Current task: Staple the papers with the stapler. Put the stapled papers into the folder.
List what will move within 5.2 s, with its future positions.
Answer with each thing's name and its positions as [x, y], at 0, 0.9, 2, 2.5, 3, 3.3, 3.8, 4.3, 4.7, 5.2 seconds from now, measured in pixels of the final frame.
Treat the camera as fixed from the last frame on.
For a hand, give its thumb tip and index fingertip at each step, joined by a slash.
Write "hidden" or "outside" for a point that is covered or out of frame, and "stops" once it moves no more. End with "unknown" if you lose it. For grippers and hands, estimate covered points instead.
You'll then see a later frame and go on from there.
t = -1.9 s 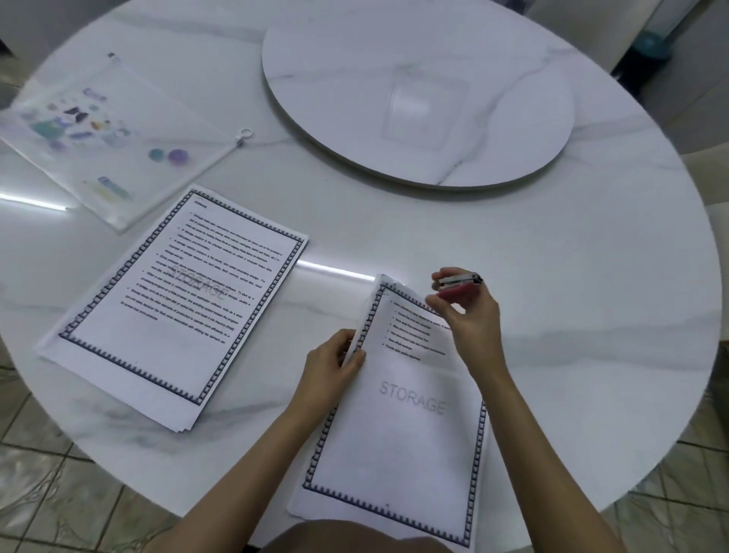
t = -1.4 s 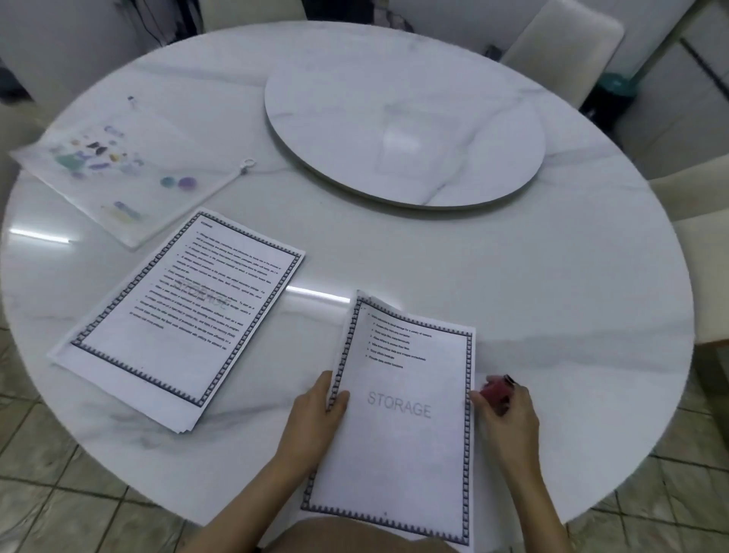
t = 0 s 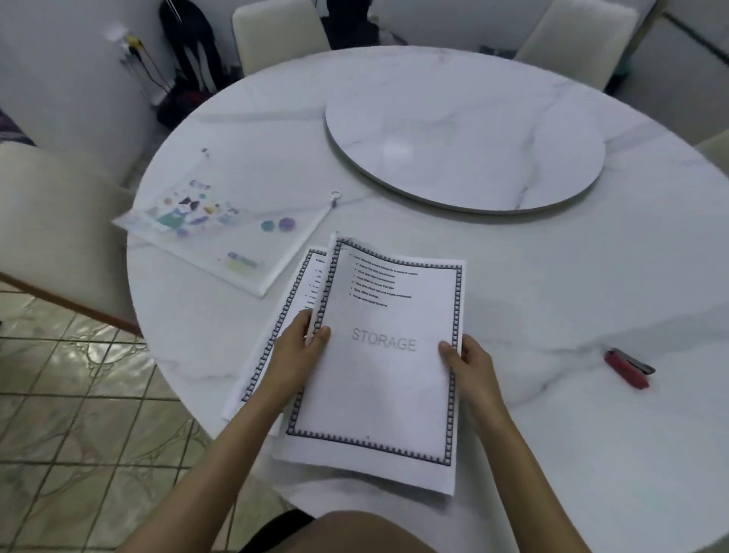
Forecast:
paper stack with short list and STORAGE watermark: [379, 356] [328, 353] [429, 264] [450, 278] [439, 347] stops
paper stack with dense text: [285, 319] [312, 473] hidden hidden hidden hidden hidden hidden hidden hidden
translucent zip folder with cartoon print: [228, 222] [228, 222] [228, 222] [228, 222] [228, 222] [228, 222] [228, 222] [230, 228] [243, 236] [273, 274]
left hand: [327, 325]/[329, 322] [294, 305]/[300, 299] [357, 300]/[356, 311] [386, 321]/[380, 315] [384, 358]/[380, 329] [348, 335]/[349, 316] [242, 269]/[233, 252] [189, 249]/[169, 242] [181, 251]/[168, 247] [187, 271]/[190, 252]
right hand: [443, 342]/[438, 333] [390, 329]/[389, 322] [501, 306]/[501, 322] [510, 323]/[505, 333] [505, 362]/[509, 348] [499, 365]/[511, 348] [450, 299]/[462, 282] [319, 204]/[324, 189] [311, 200]/[318, 195] [347, 255]/[344, 256]

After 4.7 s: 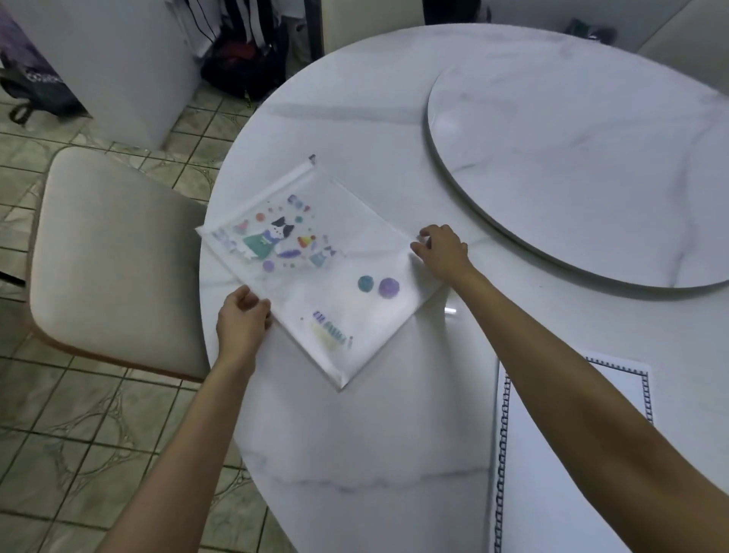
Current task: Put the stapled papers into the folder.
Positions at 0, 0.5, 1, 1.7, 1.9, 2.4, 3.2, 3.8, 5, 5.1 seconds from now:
paper stack with short list and STORAGE watermark: [558, 473] [558, 473] [558, 473] [558, 473] [558, 473] [558, 473] [558, 473] [562, 462] [612, 514] [616, 503]
translucent zip folder with cartoon print: [322, 268] [364, 331] [401, 388] [449, 434] [465, 453] [438, 456] [378, 407] [377, 403] [383, 405] [385, 408]
left hand: [265, 300]/[246, 287] [275, 332]/[276, 304] [307, 379]/[307, 348] [478, 456]/[469, 419] [586, 479]/[555, 424] [562, 477]/[547, 439] [484, 454]/[469, 414] [482, 453]/[471, 413] [479, 444]/[477, 416] [485, 446]/[482, 417]
right hand: [415, 243]/[420, 233] [472, 338]/[466, 336] [504, 410]/[511, 420] [565, 493]/[577, 499] [581, 515]/[589, 518] [576, 532]/[574, 518] [626, 481]/[674, 487] [619, 482]/[659, 476] [689, 514]/[674, 483] [702, 508]/[686, 476]

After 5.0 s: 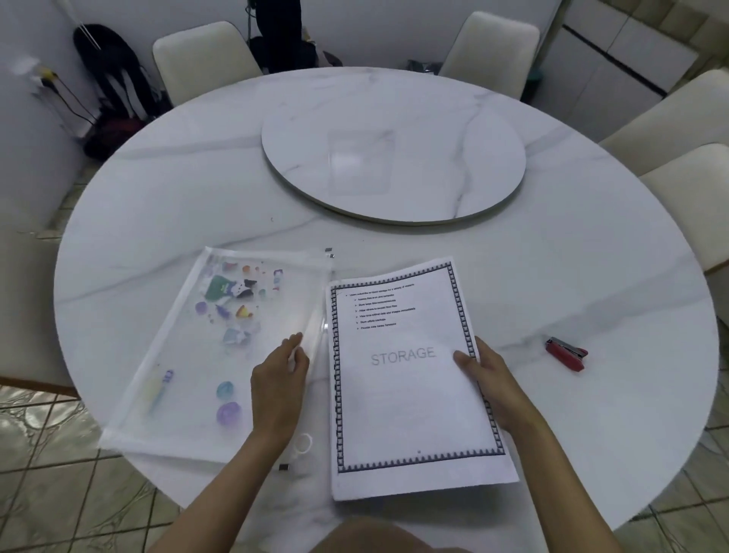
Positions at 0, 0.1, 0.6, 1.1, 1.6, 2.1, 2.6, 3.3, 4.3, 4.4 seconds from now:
paper stack with short list and STORAGE watermark: [410, 374] [408, 364] [407, 317] [395, 347] [412, 348] [395, 342] [395, 351] [392, 351] [400, 342] [399, 339]
paper stack with dense text: hidden hidden hidden hidden [539, 475] [509, 457] [442, 469] stops
translucent zip folder with cartoon print: [228, 351] [227, 351] [235, 351] [253, 354] stops
left hand: [296, 350]/[296, 333] [297, 348]/[295, 329] [301, 340]/[300, 321] [313, 340]/[310, 321] [313, 339]/[312, 320] [324, 340]/[319, 321] [318, 339]/[314, 318] [323, 349]/[320, 329] stops
right hand: [454, 353]/[444, 337] [456, 343]/[447, 328] [455, 322]/[456, 309] [448, 333]/[445, 320] [468, 335]/[461, 310] [443, 333]/[439, 310] [444, 344]/[435, 323] [445, 329]/[435, 331] [453, 312]/[455, 330] [450, 309]/[451, 329]

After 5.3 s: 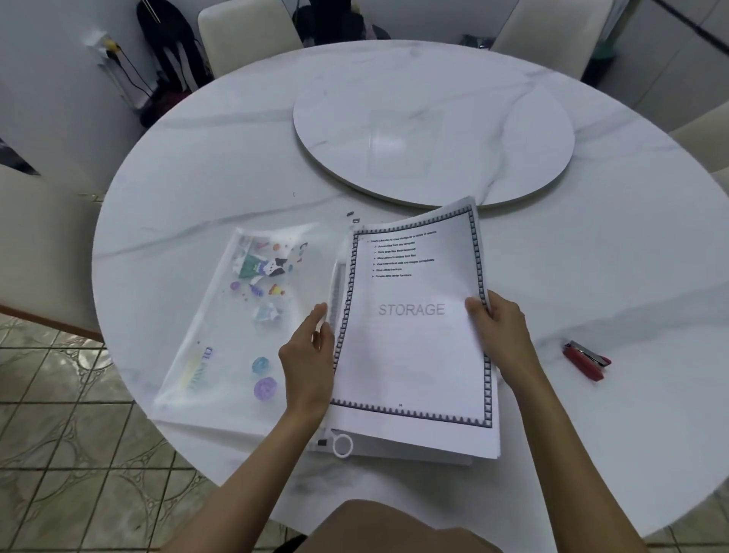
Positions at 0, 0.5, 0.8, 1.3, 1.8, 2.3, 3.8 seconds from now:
paper stack with short list and STORAGE watermark: [410, 326] [413, 325] [411, 323] [412, 331] [415, 327] [407, 325] [395, 321]
left hand: [323, 326]/[320, 306] [324, 323]/[323, 304] [324, 329]/[324, 307] [319, 326]/[319, 307] [323, 328]/[324, 304] [331, 326]/[333, 302] [338, 320]/[336, 291]
right hand: [471, 296]/[485, 316] [472, 298]/[474, 320] [467, 294]/[467, 317] [470, 305]/[477, 329] [479, 310]/[468, 327] [462, 294]/[468, 321] [452, 314]/[444, 329]

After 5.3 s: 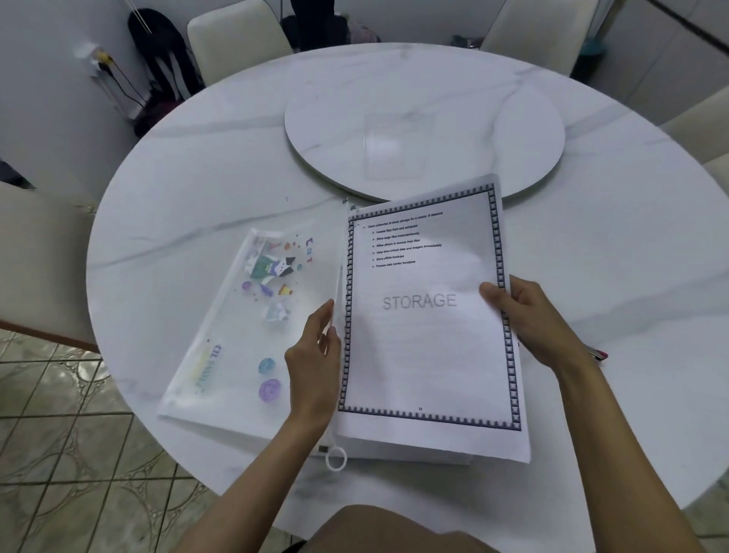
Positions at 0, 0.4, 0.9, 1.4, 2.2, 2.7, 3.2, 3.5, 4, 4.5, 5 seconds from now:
paper stack with short list and STORAGE watermark: [421, 319] [431, 326] [462, 341] [459, 356] [420, 327] [403, 329] [331, 332] [313, 324] [286, 316] [261, 303] [246, 297]
paper stack with dense text: [393, 453] [393, 453] [393, 453] [393, 453] [393, 453] [393, 453] [393, 453] [393, 453] [393, 453] [382, 357] [380, 353]
translucent zip folder with cartoon print: [264, 328] [263, 328] [260, 331] [262, 334] [266, 334] [271, 333] [302, 331] [307, 329] [285, 321] [259, 308] [245, 302]
left hand: [331, 329]/[329, 300] [328, 329]/[331, 300] [327, 334]/[332, 308] [330, 335]/[330, 308] [335, 339]/[339, 312] [341, 335]/[345, 305] [364, 339]/[373, 307] [368, 334]/[380, 301] [335, 332]/[343, 306] [303, 329]/[308, 322] [292, 329]/[300, 321]
right hand: [478, 277]/[474, 300] [484, 278]/[476, 299] [509, 292]/[495, 302] [498, 310]/[483, 317] [465, 284]/[456, 291] [458, 295]/[446, 296] [386, 308]/[380, 320] [381, 323]/[367, 331] [435, 323]/[432, 327] [419, 352]/[464, 345] [421, 356]/[458, 341]

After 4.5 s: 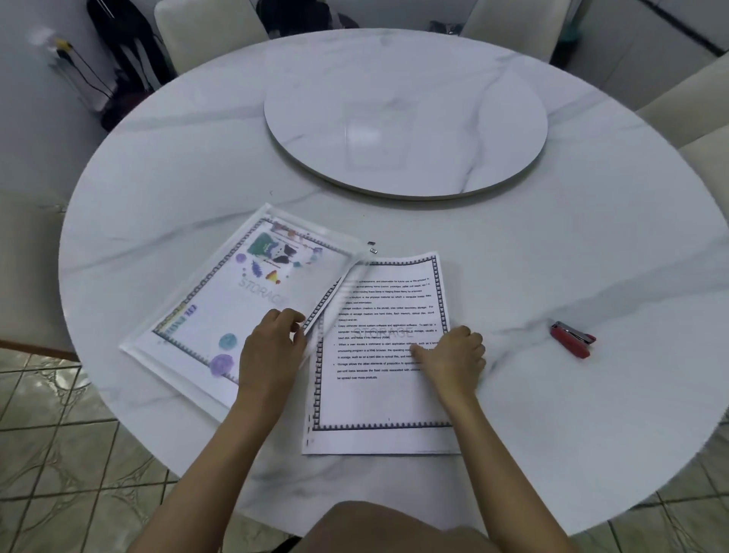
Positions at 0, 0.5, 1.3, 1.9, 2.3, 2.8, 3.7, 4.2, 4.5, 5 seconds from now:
paper stack with short list and STORAGE watermark: [251, 302] [234, 297] [237, 286] [244, 289] [243, 303] [249, 316] hidden hidden hidden hidden
paper stack with dense text: [378, 351] [374, 347] [411, 341] [393, 309] [372, 311] [347, 320] [295, 317] [283, 318] [284, 319] [285, 309]
translucent zip folder with cartoon print: [248, 308] [233, 302] [236, 295] [248, 304] [253, 313] [273, 317] [290, 323] [281, 325] [281, 325] [282, 314]
left hand: [296, 327]/[301, 319] [284, 328]/[292, 319] [290, 302]/[298, 293] [304, 304]/[310, 295] [313, 309]/[319, 299] [341, 318]/[344, 306] [359, 326]/[364, 315] [318, 444]/[323, 429] [321, 446]/[324, 431] [334, 403]/[339, 395]
right hand: [414, 344]/[458, 335] [415, 348]/[451, 331] [475, 325]/[467, 314] [451, 290]/[443, 285] [434, 292]/[425, 293] [394, 308]/[389, 299] [371, 343]/[362, 338] [387, 408]/[376, 400] [363, 422]/[354, 415] [348, 397]/[348, 411]

